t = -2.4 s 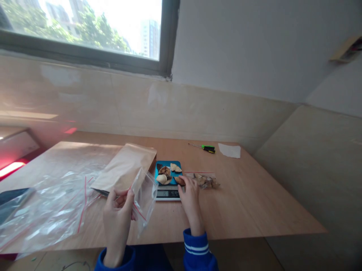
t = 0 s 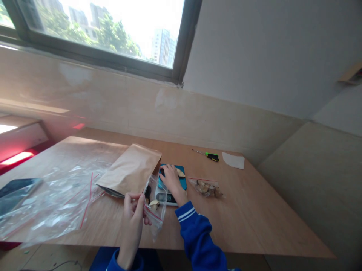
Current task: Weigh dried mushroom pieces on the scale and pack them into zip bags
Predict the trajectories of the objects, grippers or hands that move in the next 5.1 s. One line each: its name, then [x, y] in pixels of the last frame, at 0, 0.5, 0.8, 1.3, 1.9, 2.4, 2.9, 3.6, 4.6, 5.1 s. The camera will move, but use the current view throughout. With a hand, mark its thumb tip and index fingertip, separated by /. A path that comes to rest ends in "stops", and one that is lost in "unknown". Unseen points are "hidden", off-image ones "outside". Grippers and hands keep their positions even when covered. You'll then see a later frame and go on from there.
clear zip bag with red seal: [155, 206] [154, 204] [154, 204] [153, 205] [158, 195] [162, 210] [159, 211] [162, 208] [155, 221] [153, 223]
brown and tan dried mushroom piece: [162, 172] [158, 189] hidden hidden hidden hidden hidden hidden hidden hidden
pale dark-edged dried mushroom piece: [181, 174] [179, 174] [178, 174] [152, 196] hidden hidden hidden hidden hidden hidden
left hand: [147, 194]/[140, 199] [146, 194]/[139, 198] [146, 194]/[139, 199] [145, 193]/[139, 198] [152, 197]/[148, 195] [140, 196]/[141, 195] [132, 197]/[134, 200] [138, 205]/[141, 205] [149, 209]/[149, 208] [149, 213]/[149, 214]
right hand: [161, 174]/[158, 170] [169, 173]/[167, 165] [178, 175]/[176, 169] [164, 187]/[163, 174] [165, 204]/[163, 190] [184, 198]/[173, 203] [186, 196]/[180, 200] [174, 199]/[185, 179] [154, 209]/[154, 211] [158, 206]/[153, 216]

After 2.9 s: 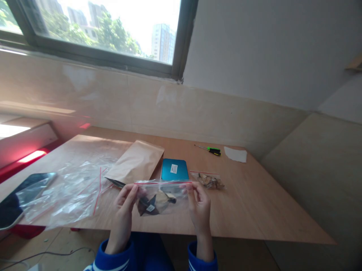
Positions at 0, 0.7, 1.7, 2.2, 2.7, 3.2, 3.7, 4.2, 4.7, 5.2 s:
clear zip bag with red seal: [163, 199] [166, 196] [159, 207] [158, 209] [160, 207] [158, 208] [158, 210] [155, 209] [149, 206] [200, 197]
left hand: [138, 186]/[140, 189] [144, 192]/[146, 193] [154, 196]/[154, 196] [154, 200]/[154, 201] [154, 197]/[154, 197] [152, 195]/[151, 196] [153, 197]/[151, 198] [146, 195]/[144, 196] [129, 190]/[133, 197] [144, 191]/[150, 192]
right hand: [188, 185]/[182, 189] [177, 188]/[186, 170] [158, 196]/[159, 198] [162, 193]/[157, 202] [163, 193]/[158, 200] [164, 195]/[161, 202] [164, 196]/[164, 203] [168, 196]/[165, 203] [173, 197]/[168, 200] [221, 188]/[217, 187]

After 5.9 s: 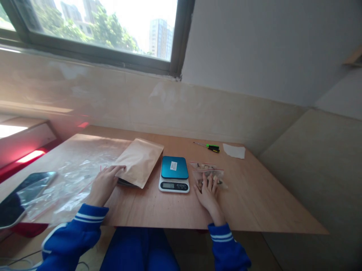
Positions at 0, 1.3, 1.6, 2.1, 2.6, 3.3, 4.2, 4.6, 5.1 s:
kraft paper pouch: [139, 163] [147, 163] [147, 162] [146, 163] [146, 163] [147, 163] [148, 161] [144, 161] [143, 161]
pale dark-banded dried mushroom piece: hidden hidden hidden hidden [152, 179] [176, 156] [168, 161] stops
brown dried mushroom piece: hidden hidden hidden hidden hidden [179, 160] [180, 168] stops
left hand: [115, 176]/[124, 168] [151, 172]/[151, 174] [149, 170]/[149, 171] [150, 168]/[149, 169] [149, 167]/[149, 168] [139, 161]/[140, 161] [138, 160]/[139, 158] [142, 167]/[143, 167] [136, 164]/[138, 162]
right hand: [197, 186]/[205, 176] [149, 176]/[144, 172] [152, 178]/[145, 175] [154, 179]/[149, 179] [160, 178]/[156, 178] [181, 160]/[180, 162] [152, 174]/[143, 177] [145, 173]/[140, 168] [135, 188]/[135, 182]

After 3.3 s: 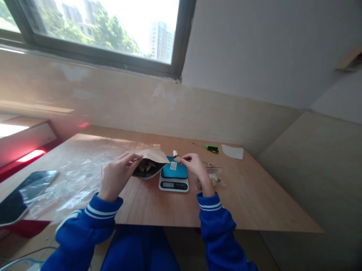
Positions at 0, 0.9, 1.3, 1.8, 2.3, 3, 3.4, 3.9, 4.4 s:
pale dark-banded dried mushroom piece: [176, 155] [169, 160] stops
brown dried mushroom piece: [179, 160] [180, 167] stops
pale dried mushroom slices: hidden hidden hidden [139, 180] [173, 168] stops
small tan dried mushroom piece: hidden hidden hidden hidden hidden hidden [181, 155] [175, 160] [175, 160]
left hand: [141, 159]/[141, 160] [140, 159]/[140, 157] [143, 165]/[144, 165] [137, 162]/[139, 160] [136, 155]/[137, 154] [133, 157]/[135, 155] [133, 158]/[135, 156] [139, 159]/[140, 157] [139, 162]/[140, 161]
right hand: [182, 160]/[180, 161] [154, 172]/[144, 174] [146, 172]/[141, 167] [137, 185]/[137, 180] [175, 174]/[176, 171] [174, 174]/[176, 164] [176, 157]/[178, 153] [156, 174]/[144, 173] unknown

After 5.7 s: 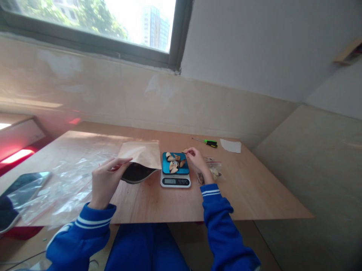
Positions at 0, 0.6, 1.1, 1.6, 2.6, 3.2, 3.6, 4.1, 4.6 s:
clear zip bag with red seal: hidden hidden hidden hidden hidden hidden [99, 177] [100, 176] [130, 180]
left hand: [130, 162]/[131, 160] [134, 159]/[134, 157] [136, 163]/[138, 161] [141, 169]/[141, 167] [137, 165]/[138, 164] [133, 170]/[134, 170] [99, 188]/[96, 179] [103, 181]/[102, 183] [132, 182]/[129, 178]
right hand: [187, 153]/[186, 153] [179, 153]/[170, 159] [141, 170]/[138, 171] [145, 168]/[142, 160] [154, 174]/[148, 171] [189, 168]/[186, 167] [198, 180]/[194, 180] [195, 180]/[190, 179] [152, 186]/[147, 178]

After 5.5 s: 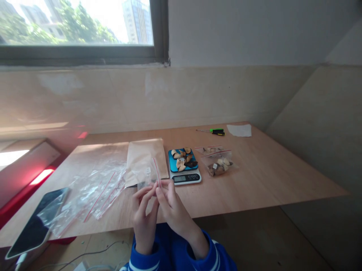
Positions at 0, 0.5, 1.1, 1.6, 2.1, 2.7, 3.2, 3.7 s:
clear zip bag with red seal: [149, 177] [156, 177] [164, 180] [154, 191] [155, 196] [156, 195] stops
pale dried mushroom slices: [181, 164] [181, 164] [181, 164] [180, 163] [185, 160] [157, 182] stops
left hand: [157, 197]/[157, 188] [162, 192]/[163, 191] [144, 194]/[144, 193] [147, 185]/[147, 185] [146, 189]/[145, 189] stops
right hand: [158, 188]/[155, 183] [165, 183]/[168, 187] [186, 172]/[187, 175] [178, 170]/[180, 157] [183, 166]/[185, 155] [163, 180]/[159, 161] [185, 165]/[182, 158] [184, 161]/[181, 162]

